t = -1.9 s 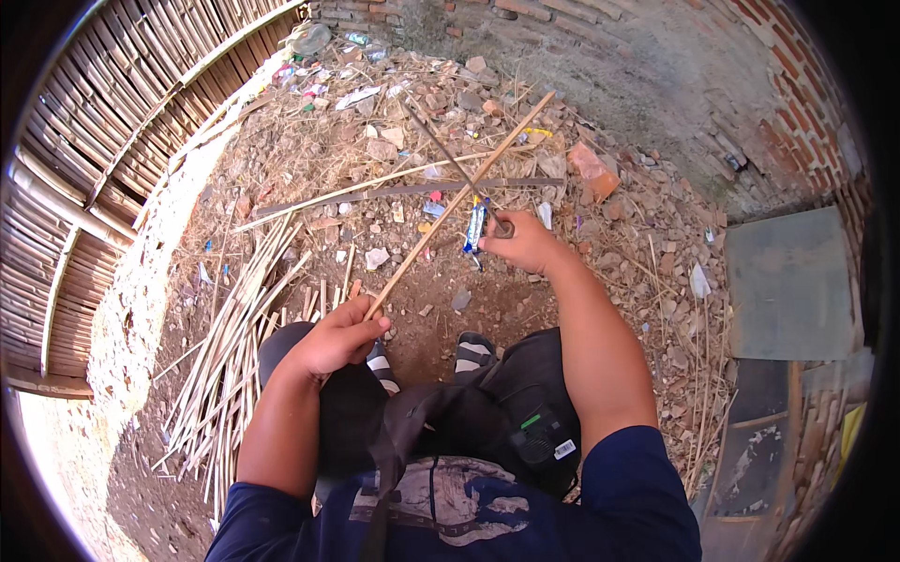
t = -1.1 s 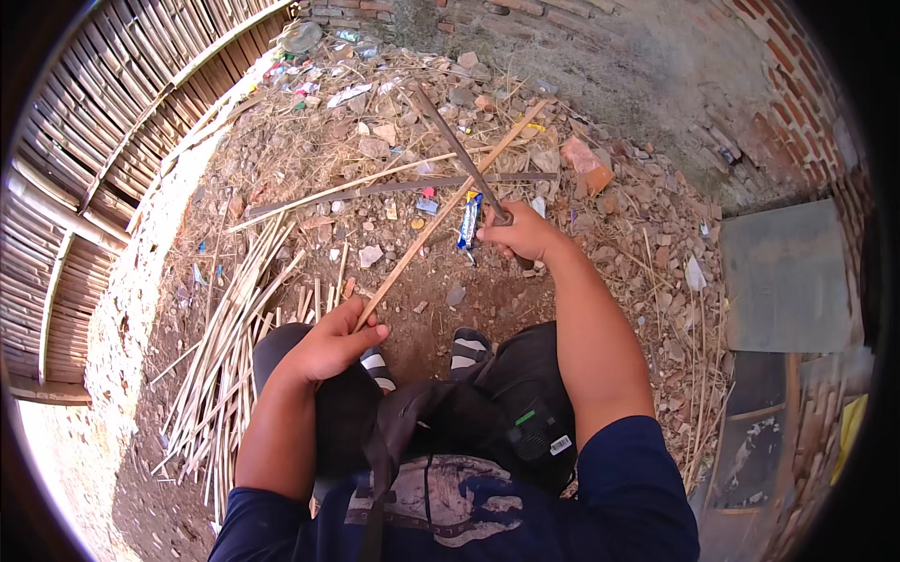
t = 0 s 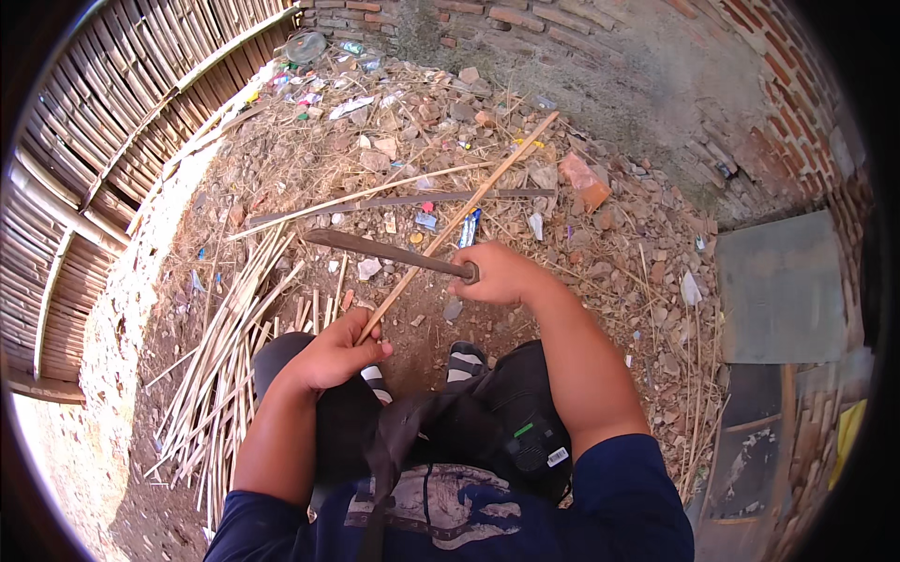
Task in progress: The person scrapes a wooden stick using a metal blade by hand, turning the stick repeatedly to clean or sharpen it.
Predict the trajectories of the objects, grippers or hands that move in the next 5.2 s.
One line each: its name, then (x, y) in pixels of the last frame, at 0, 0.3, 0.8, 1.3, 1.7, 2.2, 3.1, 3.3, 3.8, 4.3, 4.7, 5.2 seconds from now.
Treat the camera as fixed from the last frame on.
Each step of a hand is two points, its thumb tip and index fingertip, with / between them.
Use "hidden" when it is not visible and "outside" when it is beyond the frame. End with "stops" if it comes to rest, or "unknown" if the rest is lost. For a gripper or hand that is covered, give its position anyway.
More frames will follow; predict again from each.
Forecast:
long bamboo stick: (451, 226) (450, 222) (445, 221) (448, 230) (452, 232) (449, 233) (444, 230) (446, 234) (443, 240) (447, 239) (441, 227) (447, 244)
dark metal machete: (408, 257) (450, 197) (424, 227) (405, 261) (415, 244) (395, 271) (416, 235) (392, 269) (413, 245) (430, 211) (413, 224) (406, 256)
right hand: (454, 287)/(466, 273) (473, 263)/(485, 256) (460, 278)/(472, 267) (452, 293)/(462, 279) (456, 290)/(469, 277) (451, 304)/(453, 282) (459, 282)/(465, 271) (448, 291)/(456, 281) (458, 289)/(461, 277) (470, 268)/(479, 258) (453, 283)/(463, 273) (458, 289)/(467, 274)

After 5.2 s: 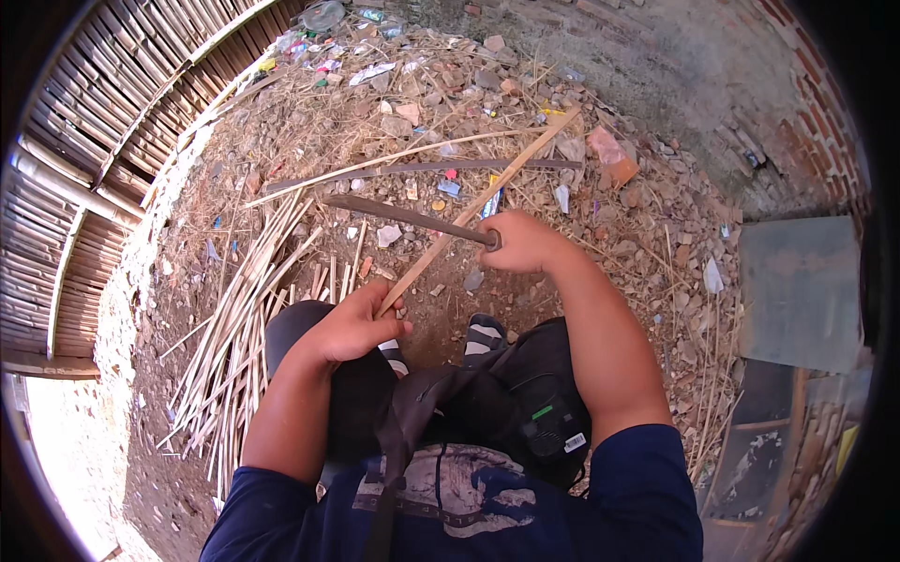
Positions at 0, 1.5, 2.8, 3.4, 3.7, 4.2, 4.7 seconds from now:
dark metal machete: (427, 222) (475, 161) (452, 183) (444, 204) (465, 183) (428, 232) (463, 181)
left hand: (408, 326)/(399, 311) (410, 320)/(399, 306) (410, 321)/(401, 306) (404, 336)/(398, 316) (412, 334)/(405, 314) (406, 328)/(400, 311) (402, 307)/(398, 303)
right hand: (480, 258)/(490, 243) (498, 235)/(510, 235) (490, 243)/(501, 234) (487, 256)/(491, 241) (499, 246)/(508, 237) (484, 266)/(491, 249) (511, 232)/(516, 215)

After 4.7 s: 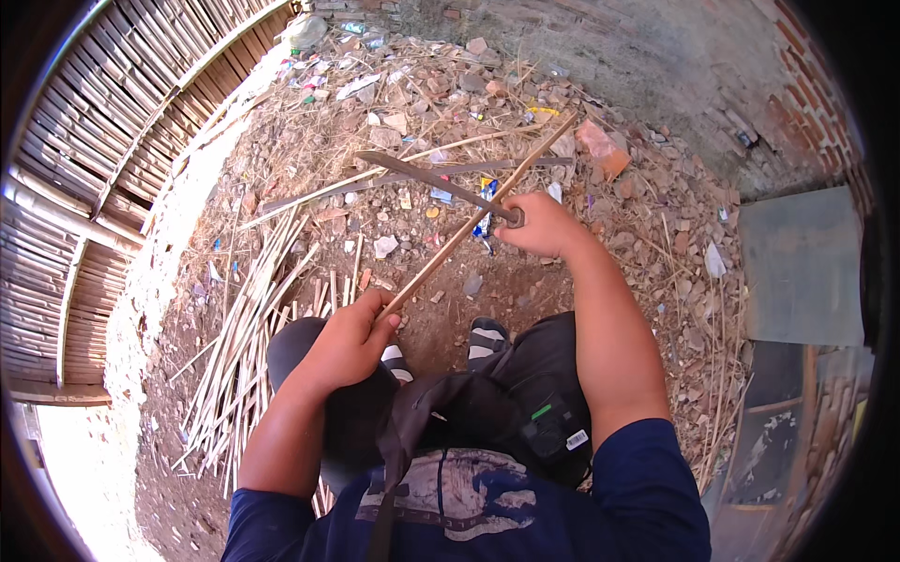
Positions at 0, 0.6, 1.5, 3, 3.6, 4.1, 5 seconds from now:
long bamboo stick: (474, 219) (462, 200) (454, 203) (456, 205) (458, 209) (473, 219) (458, 210)
dark metal machete: (451, 188) (432, 213) (419, 226) (459, 177) (419, 230) (551, 132) (431, 185)
left hand: (398, 318)/(394, 313) (376, 310)/(375, 318) (371, 315)/(375, 325) (378, 314)/(379, 325) (376, 318)/(376, 332) (380, 329)/(378, 337) (390, 307)/(388, 328)
right hand: (502, 236)/(506, 218) (485, 259)/(485, 237) (478, 266)/(482, 242) (496, 237)/(502, 223) (475, 260)/(483, 243) (520, 185)/(512, 188) (488, 224)/(496, 191)

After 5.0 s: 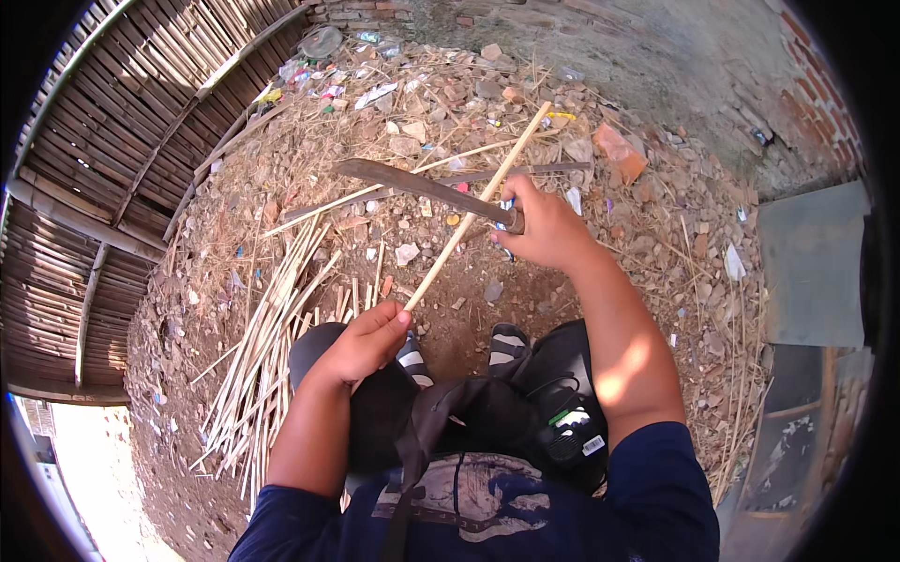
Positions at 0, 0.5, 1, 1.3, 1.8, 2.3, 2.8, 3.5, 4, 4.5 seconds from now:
long bamboo stick: (470, 218) (469, 224) (475, 223) (470, 229) (463, 229) (471, 240) (467, 241) (471, 230) (466, 238) (464, 233)
dark metal machete: (443, 194) (450, 189) (463, 197) (459, 198) (452, 194) (445, 228) (447, 219) (440, 229) (457, 208) (457, 193)
left hand: (406, 314)/(404, 334) (422, 341)/(406, 336) stops
right hand: (500, 230)/(507, 198) (502, 241)/(514, 237) (509, 252)/(521, 243) (510, 250)/(521, 243) (499, 247)/(513, 237) (501, 262)/(508, 249) (498, 262)/(507, 252) (498, 265)/(500, 249) (512, 256)/(513, 243) (509, 242)/(510, 226)

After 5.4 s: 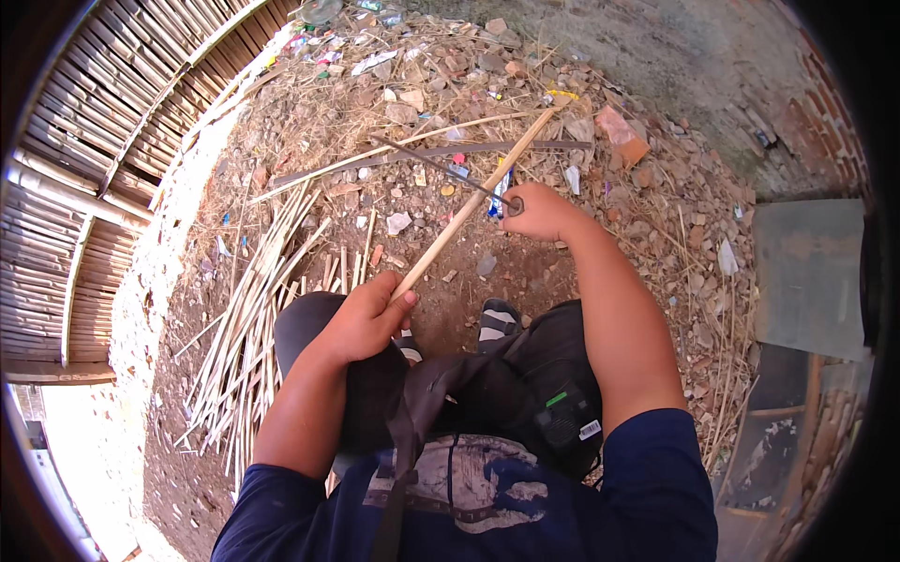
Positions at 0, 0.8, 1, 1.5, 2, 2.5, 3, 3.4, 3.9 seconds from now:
dark metal machete: (457, 177) (482, 150) (446, 178) (467, 149) (461, 168) (436, 199) (471, 149) (473, 150) (502, 128)
left hand: (413, 298)/(408, 306) (414, 298)/(405, 308) (410, 294)/(407, 305) (408, 291)/(409, 301) (409, 289)/(409, 300) (424, 312)/(410, 306) (425, 320)/(411, 306) stops
right hand: (508, 228)/(507, 209) (517, 216)/(523, 209) (501, 226)/(508, 215) (503, 215)/(512, 208) (507, 224)/(509, 215) (496, 229)/(505, 217) (506, 219)/(512, 212) (512, 222)/(515, 205) (524, 207)/(530, 200)

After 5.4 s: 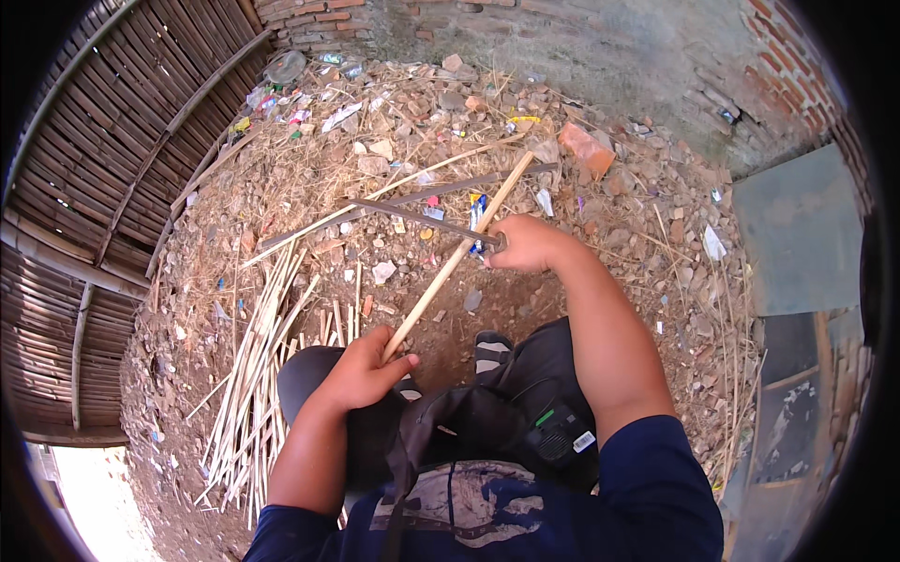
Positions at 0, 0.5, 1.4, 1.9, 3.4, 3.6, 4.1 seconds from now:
dark metal machete: (440, 225) (478, 172) (507, 161) (469, 168) (495, 157) (533, 159) (529, 149)
left hand: (415, 362)/(401, 354) (414, 365)/(403, 353) (420, 380)/(404, 359) (416, 377)/(397, 357) (416, 379)/(400, 358) (416, 376)/(400, 358) (388, 346)/(392, 338)
right hand: (491, 265)/(495, 242) (510, 239)/(518, 233) (513, 225)/(522, 227) (508, 228)/(517, 225) (515, 222)/(526, 217) (526, 212)/(535, 210) (520, 196)/(532, 202)

